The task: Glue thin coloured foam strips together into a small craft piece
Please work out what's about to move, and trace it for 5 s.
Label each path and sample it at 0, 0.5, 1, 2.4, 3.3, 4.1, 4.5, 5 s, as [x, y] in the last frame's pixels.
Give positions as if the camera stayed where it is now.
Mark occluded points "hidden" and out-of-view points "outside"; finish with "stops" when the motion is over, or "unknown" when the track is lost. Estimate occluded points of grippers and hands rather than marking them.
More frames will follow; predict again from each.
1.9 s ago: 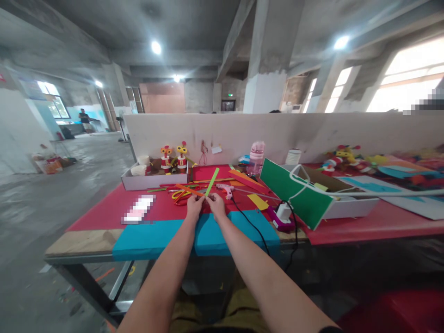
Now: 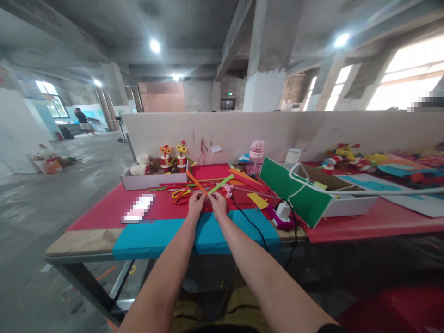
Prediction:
light green foam strip: [221, 184] [219, 184] [220, 185] [197, 201] [194, 192] stops
orange foam strip: [196, 182] [196, 183] [196, 182] [198, 179] [211, 178] [211, 178] [213, 180] [214, 181]

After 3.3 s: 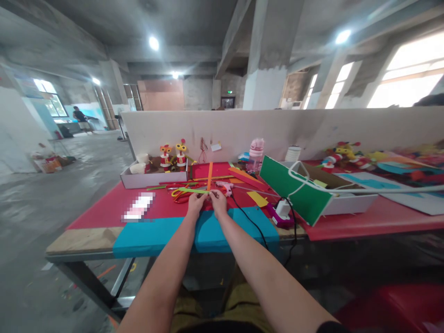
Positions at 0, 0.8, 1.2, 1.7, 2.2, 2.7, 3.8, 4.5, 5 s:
light green foam strip: [194, 191] [193, 191] [192, 189] [192, 189] [202, 182] [200, 181] [200, 180] [211, 177] [207, 178]
orange foam strip: [210, 177] [211, 177] [212, 178] [214, 179] [223, 187] [221, 187] [203, 200] [198, 195] [194, 195]

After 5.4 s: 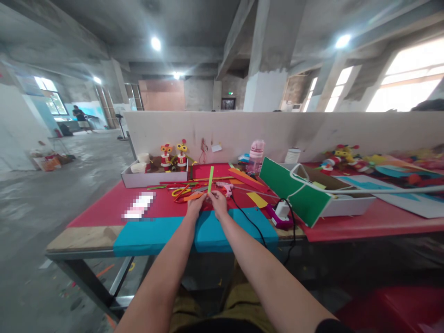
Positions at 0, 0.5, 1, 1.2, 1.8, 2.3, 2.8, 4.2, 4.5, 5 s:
light green foam strip: [211, 179] [212, 180] [217, 180] [215, 182] [222, 188] [220, 189] [203, 198] [195, 194] stops
orange foam strip: [195, 196] [193, 192] [194, 187] [193, 189] [201, 180] [200, 180] [200, 179] [208, 178] stops

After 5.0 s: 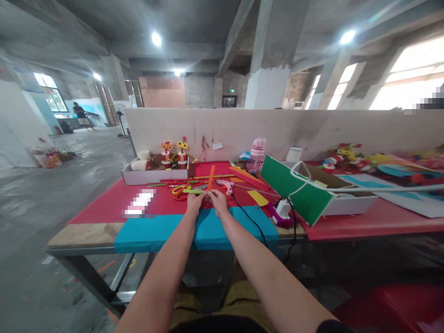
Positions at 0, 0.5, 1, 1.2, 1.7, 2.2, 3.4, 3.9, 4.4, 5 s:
light green foam strip: [194, 191] [194, 190] [194, 188] [194, 186] [196, 185] [206, 178] [202, 182] [206, 180] stops
orange foam strip: [211, 179] [210, 180] [213, 178] [214, 178] [216, 180] [223, 191] [220, 191] [223, 192] [222, 188] [197, 194]

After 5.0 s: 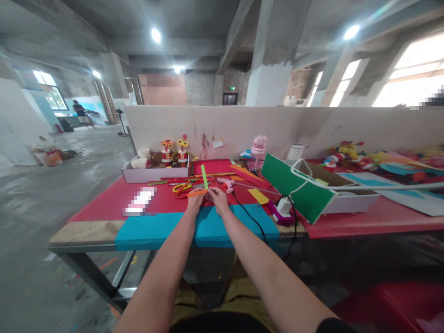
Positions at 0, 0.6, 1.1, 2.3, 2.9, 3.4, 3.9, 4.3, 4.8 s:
light green foam strip: [205, 177] [213, 176] [209, 176] [212, 178] [223, 185] stops
orange foam strip: [197, 192] [198, 186] [195, 188] [195, 188] [205, 177] stops

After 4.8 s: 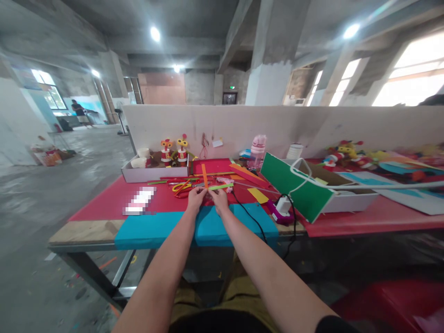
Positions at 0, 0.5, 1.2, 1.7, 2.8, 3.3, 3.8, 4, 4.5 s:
light green foam strip: [220, 187] [214, 192] [200, 193] [196, 189] [197, 187] [199, 181] [200, 182] stops
orange foam strip: [205, 176] [205, 176] [206, 175] [209, 176] [213, 177] [217, 180] [219, 181] [218, 183] [221, 185]

